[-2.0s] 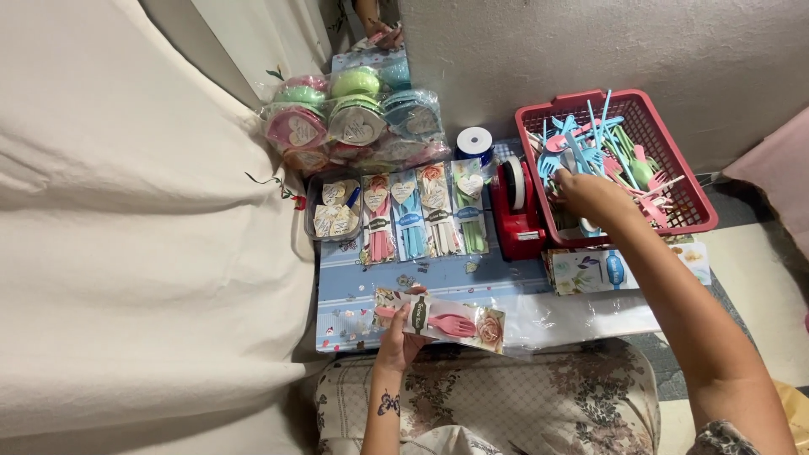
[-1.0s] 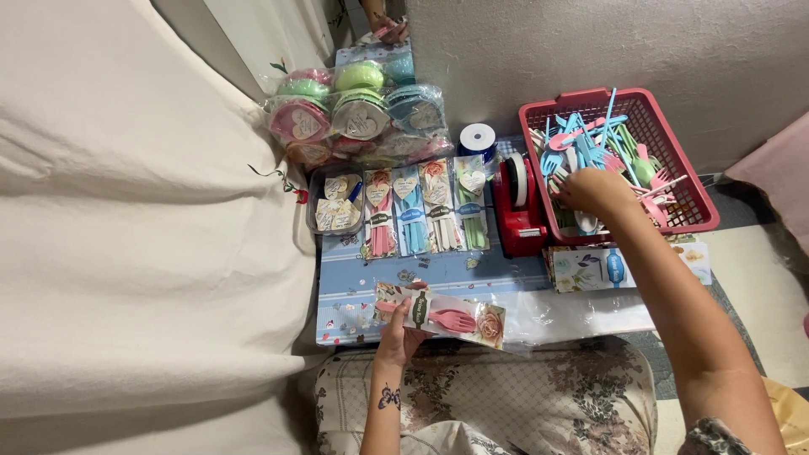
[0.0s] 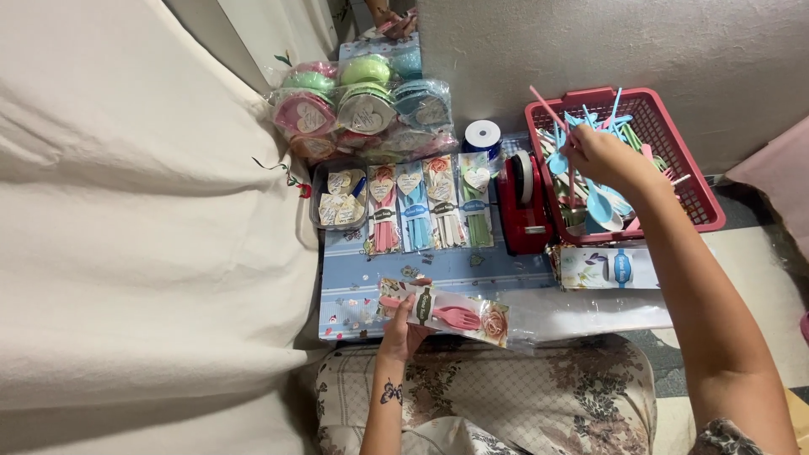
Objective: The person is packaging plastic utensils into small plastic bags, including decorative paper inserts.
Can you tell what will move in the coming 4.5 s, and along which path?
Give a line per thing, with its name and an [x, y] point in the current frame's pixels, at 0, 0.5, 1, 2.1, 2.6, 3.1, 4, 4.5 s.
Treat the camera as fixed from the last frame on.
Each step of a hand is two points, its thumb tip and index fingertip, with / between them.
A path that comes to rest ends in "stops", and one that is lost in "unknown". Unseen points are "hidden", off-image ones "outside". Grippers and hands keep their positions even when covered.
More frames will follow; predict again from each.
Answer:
pair of pink plastic utensils: [564, 129] [557, 316] [550, 383] [534, 340] [537, 336] [495, 321] [481, 316] [461, 316]
left hand: [410, 298]/[429, 293] [407, 302]/[413, 295] [408, 293]/[429, 290] [413, 295]/[437, 297] [413, 296]/[434, 294] [418, 298]/[438, 296] [438, 314]/[430, 286] [434, 316]/[425, 284]
right hand: [567, 154]/[578, 150] [556, 261]/[562, 285] [545, 435]/[524, 437] [560, 366]/[542, 364] [569, 360]/[563, 345] [544, 349]/[537, 335] [550, 344]/[538, 326] [532, 340]/[551, 331]

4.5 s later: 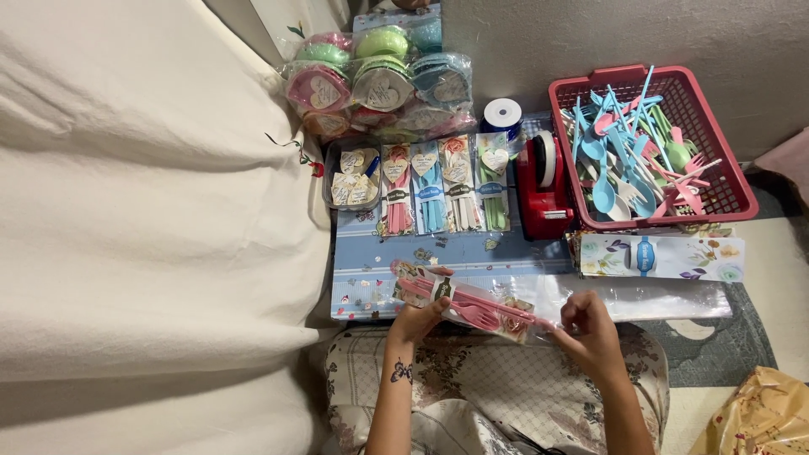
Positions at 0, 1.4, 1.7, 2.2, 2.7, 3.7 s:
clear bag with floral card and pink cutlery: [464, 303] [464, 307] [466, 309] [496, 279] [404, 270] [474, 314]
pair of pink plastic utensils: [474, 302] [465, 301] [466, 303] [493, 268] [401, 263] [472, 306]
left hand: [447, 301]/[438, 268] [455, 304]/[433, 318] [451, 301]/[414, 290] [381, 281]/[373, 260] [656, 385]/[646, 356] [445, 292]/[456, 260]
right hand: [546, 328]/[567, 320] [526, 330]/[522, 321] [524, 326]/[519, 318] [556, 293]/[544, 279] [443, 262]/[431, 257] [536, 342]/[526, 305]

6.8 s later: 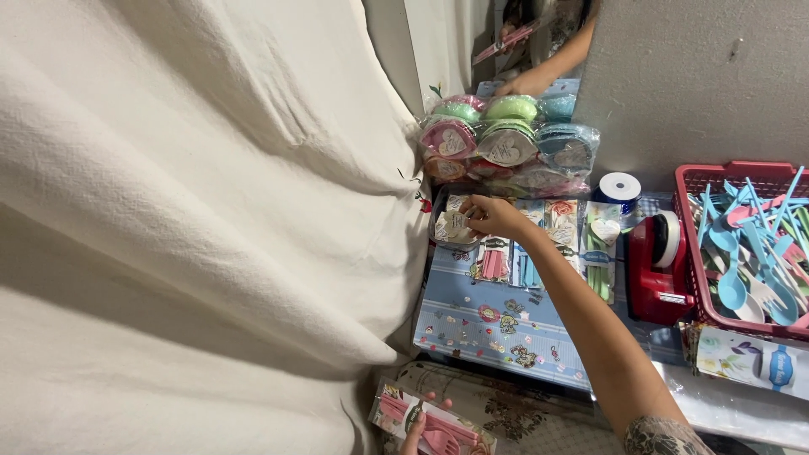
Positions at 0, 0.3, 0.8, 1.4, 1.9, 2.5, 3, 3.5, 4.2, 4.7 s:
clear bag with floral card and pink cutlery: [432, 425] [431, 427] [460, 366] [540, 319] [534, 320] [541, 323] stops
heart-shaped paper tag: [463, 221] [466, 224] [527, 233] [674, 394] [658, 378] [597, 361] [591, 365] [596, 358] [591, 362] [589, 358]
left hand: [421, 410]/[433, 398] [419, 413]/[431, 399] [454, 356]/[463, 331] [543, 306]/[544, 289] [536, 306]/[533, 289] [539, 308]/[537, 290] [541, 314]/[541, 292] [554, 340]/[564, 318] [559, 349]/[571, 328] [566, 357]/[578, 329]
right hand: [467, 223]/[462, 215] [467, 226]/[471, 225] [527, 245]/[522, 229] [690, 399]/[674, 397] [674, 400]/[674, 368] [620, 383]/[628, 372] [615, 391]/[598, 376] [598, 377]/[593, 358] [596, 382]/[585, 364] [595, 378]/[585, 361]

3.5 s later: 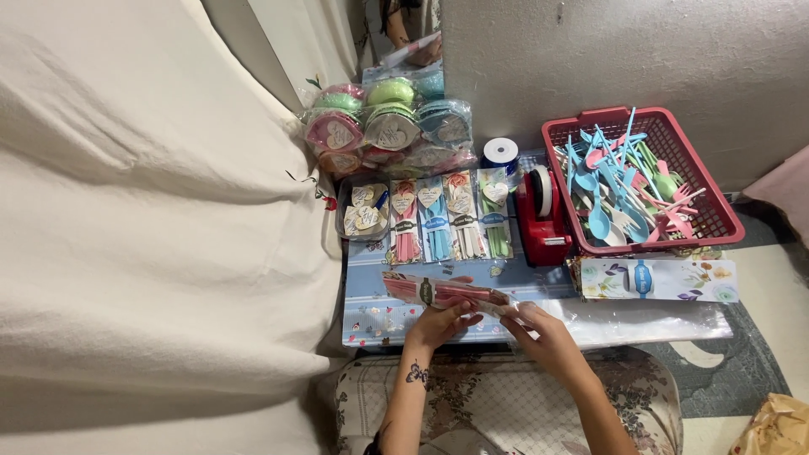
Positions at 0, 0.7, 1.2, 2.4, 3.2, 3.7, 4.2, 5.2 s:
left hand: [465, 305]/[472, 282] [470, 312]/[478, 289] [476, 317]/[482, 288] [475, 314]/[483, 285] [476, 317]/[483, 287] [478, 317]/[485, 288] [477, 315]/[481, 286] [475, 312]/[483, 303]
right hand: [507, 327]/[499, 311] [507, 332]/[496, 318] [506, 329]/[496, 316] [502, 331]/[493, 311] [506, 330]/[490, 317] [505, 326]/[495, 315] [503, 328]/[484, 311] [514, 323]/[511, 292]

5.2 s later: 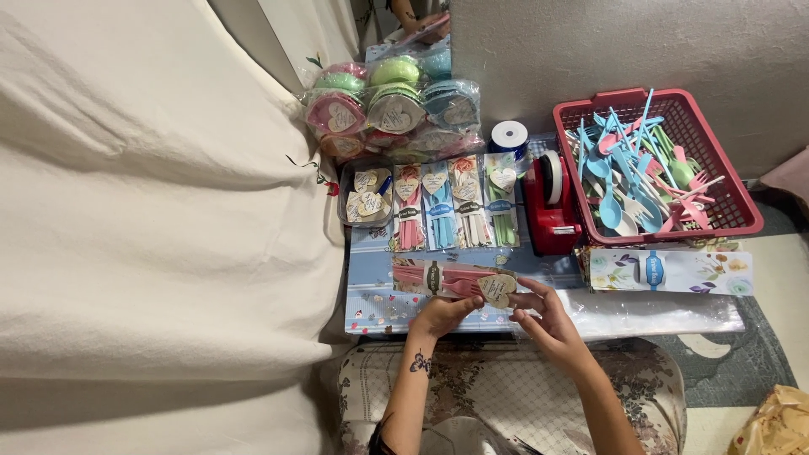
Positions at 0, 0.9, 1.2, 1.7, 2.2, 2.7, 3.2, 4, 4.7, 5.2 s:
clear bag with floral card and pink cutlery: [455, 282] [454, 281] [454, 282] [453, 282] [454, 281] [455, 285] [452, 405] [486, 377] [502, 402] [496, 400]
heart-shaped paper tag: [497, 291] [488, 287] [487, 287] [480, 289] [474, 289] [469, 293] [465, 402] hidden hidden hidden
left hand: [479, 302]/[488, 292] [481, 298]/[491, 284] [481, 300]/[493, 288] [481, 304]/[491, 285] [480, 305]/[491, 291] [483, 307]/[477, 316] [442, 397]/[440, 344] [480, 384]/[484, 378] [481, 388]/[473, 398] unknown
right hand: [519, 315]/[517, 283] [511, 321]/[506, 284] [510, 320]/[504, 282] [503, 325]/[492, 289] [502, 326]/[487, 302] [509, 322]/[489, 308] [509, 397]/[490, 400] [509, 377]/[507, 368] [526, 398]/[530, 394] unknown

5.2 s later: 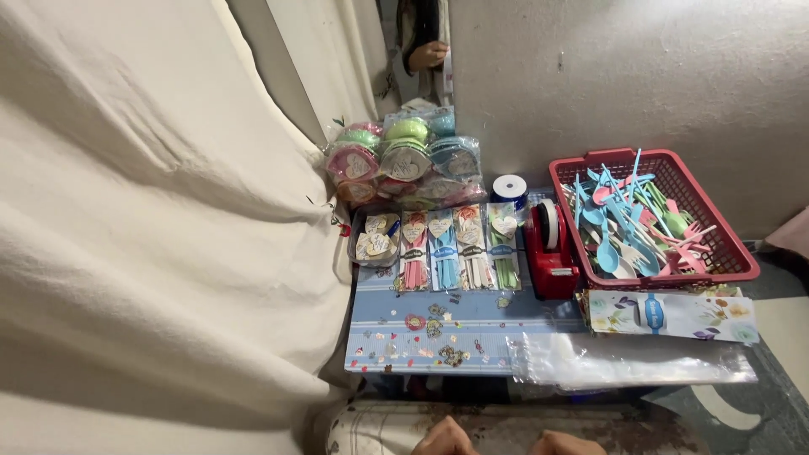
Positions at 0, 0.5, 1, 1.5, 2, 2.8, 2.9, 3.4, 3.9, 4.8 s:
clear bag with floral card and pink cutlery: [492, 443] [482, 436] [479, 373] [476, 356] [479, 353] [478, 355] [480, 355] [480, 361] stops

